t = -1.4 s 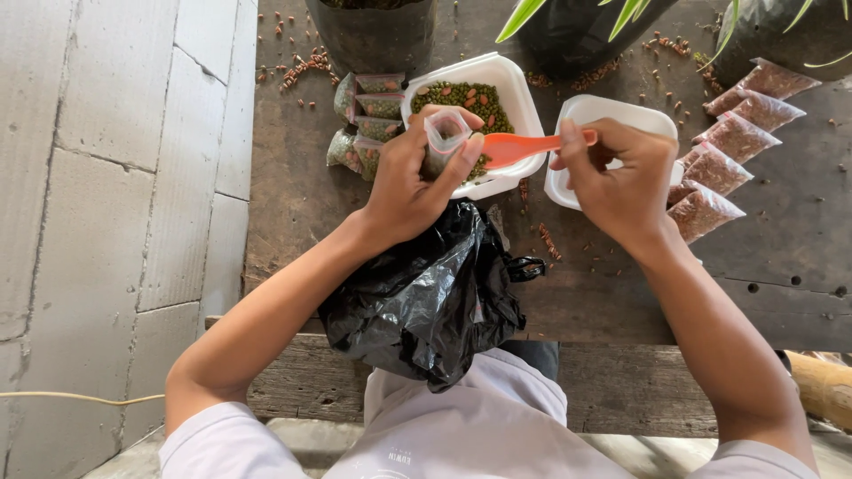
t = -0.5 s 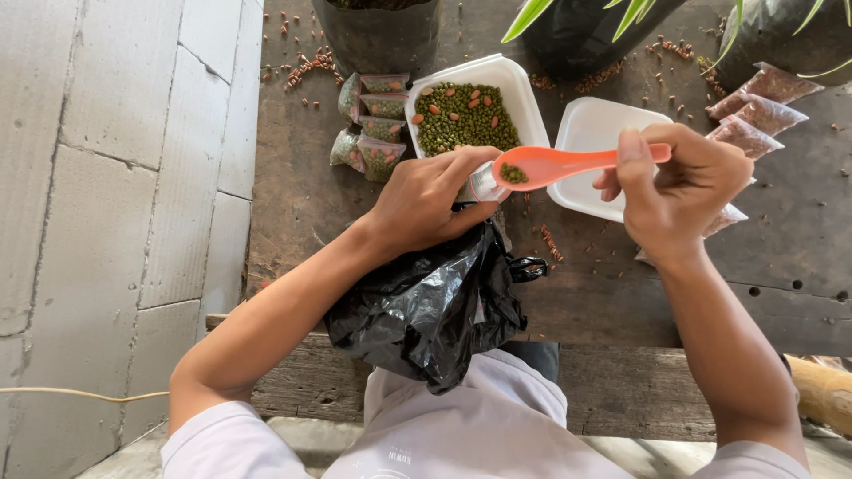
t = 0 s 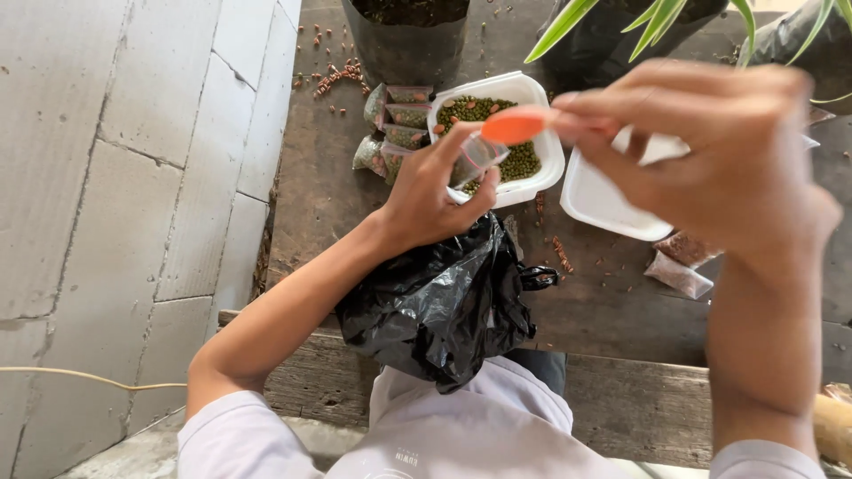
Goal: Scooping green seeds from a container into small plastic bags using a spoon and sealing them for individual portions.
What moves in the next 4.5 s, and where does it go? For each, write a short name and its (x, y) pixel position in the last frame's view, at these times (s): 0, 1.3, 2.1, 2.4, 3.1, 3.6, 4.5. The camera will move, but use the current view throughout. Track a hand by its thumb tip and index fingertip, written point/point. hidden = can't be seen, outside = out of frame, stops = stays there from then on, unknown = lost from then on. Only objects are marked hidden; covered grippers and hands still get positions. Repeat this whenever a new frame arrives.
orange plastic spoon: (546, 124) (539, 131) (600, 114) (570, 143) (619, 72) (567, 136) (552, 150)
small clear zip bag of green seeds: (475, 157) (454, 140) (488, 181) (484, 181) (464, 141) (477, 129) (470, 132)
left hand: (495, 177)/(493, 145) (475, 138)/(487, 121) (513, 189)/(505, 166) (510, 188)/(496, 167) (497, 157)/(497, 116) (503, 149)/(467, 70) (491, 143)/(485, 123)
right hand: (545, 134)/(559, 120) (554, 126)/(560, 124) (622, 105)/(628, 97) (589, 133)/(590, 137) (638, 64)/(636, 57) (578, 132)/(561, 134) (565, 145)/(565, 153)

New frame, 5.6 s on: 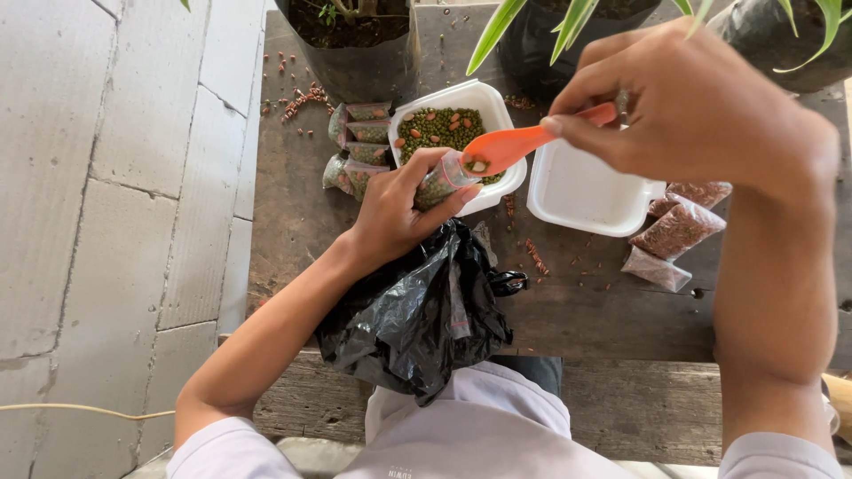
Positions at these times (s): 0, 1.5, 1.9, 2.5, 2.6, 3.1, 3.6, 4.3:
orange plastic spoon: (539, 136) (492, 163) (477, 152) stops
small clear zip bag of green seeds: (442, 181) (413, 155) (412, 148) (490, 225) (507, 224) (512, 234) (492, 188) (491, 167)
empty white foam tray: (591, 180) (591, 180) (593, 150) (603, 142) stops
left hand: (468, 192)/(451, 161) (417, 140)/(444, 147) (403, 138)/(436, 120) (471, 212)/(503, 172) (465, 209)/(480, 143) (454, 198)/(472, 143) (482, 225)/(490, 196) (477, 215)/(462, 160)
right hand: (554, 127)/(560, 125) (500, 162)/(495, 143) (543, 202)/(549, 108) (500, 226)/(491, 216) (518, 220)/(513, 213) (510, 233)/(507, 211) (483, 156)/(474, 166) (481, 182)/(480, 171)

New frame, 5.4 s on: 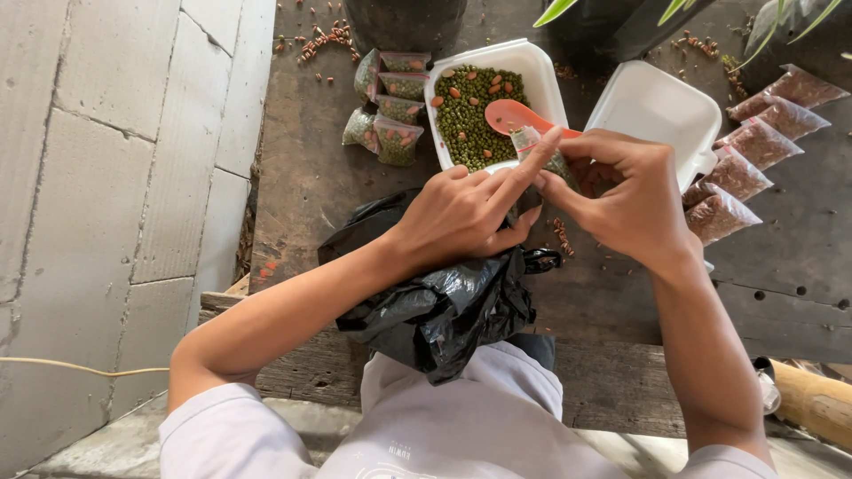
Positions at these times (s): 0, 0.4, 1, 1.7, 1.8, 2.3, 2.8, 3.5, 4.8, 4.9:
small clear zip bag of green seeds: (542, 156) (542, 157) (542, 154) (557, 154) (551, 154) (529, 157) (540, 177) (565, 253) (551, 189) (552, 189)
left hand: (534, 199)/(553, 142) (537, 202)/(548, 136) (536, 201)/(548, 136) (543, 210)/(536, 132) (535, 200)/(533, 142) (522, 181)/(521, 152) (533, 194)/(539, 167) (535, 212)/(552, 160) (546, 189)/(554, 166) (546, 191)/(555, 168)
right hand: (539, 176)/(545, 153) (543, 176)/(548, 147) (539, 177)/(549, 146) (557, 171)/(561, 138) (553, 175)/(557, 143) (498, 234)/(569, 112) (572, 166)/(578, 158) (580, 245)/(578, 240) (555, 181)/(555, 172) (551, 182)/(555, 173)

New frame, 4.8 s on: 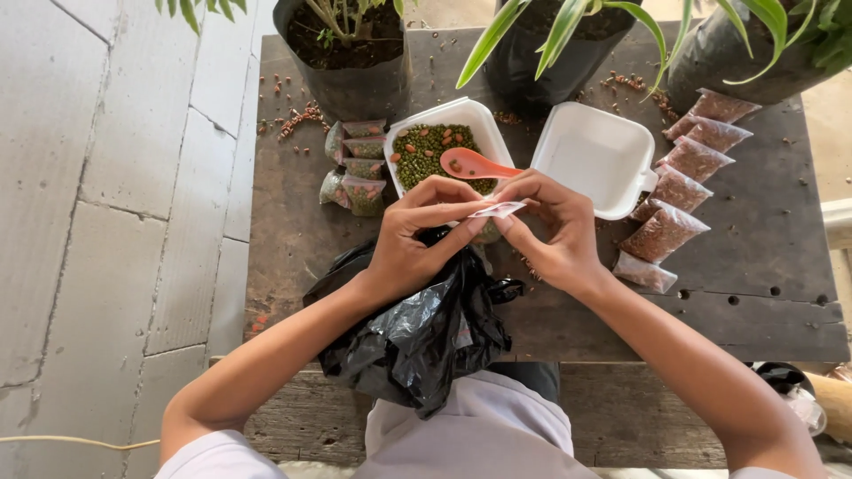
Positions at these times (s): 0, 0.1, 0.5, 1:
small clear zip bag of green seeds: (490, 221) (491, 221) (489, 222) (489, 204)
left hand: (483, 221)/(485, 201) (484, 223)/(486, 202) (486, 219)/(487, 205) (480, 215)/(464, 195)
right hand: (493, 213)/(495, 205) (491, 215)/(495, 207) (491, 213)/(492, 209) (503, 195)/(498, 185)

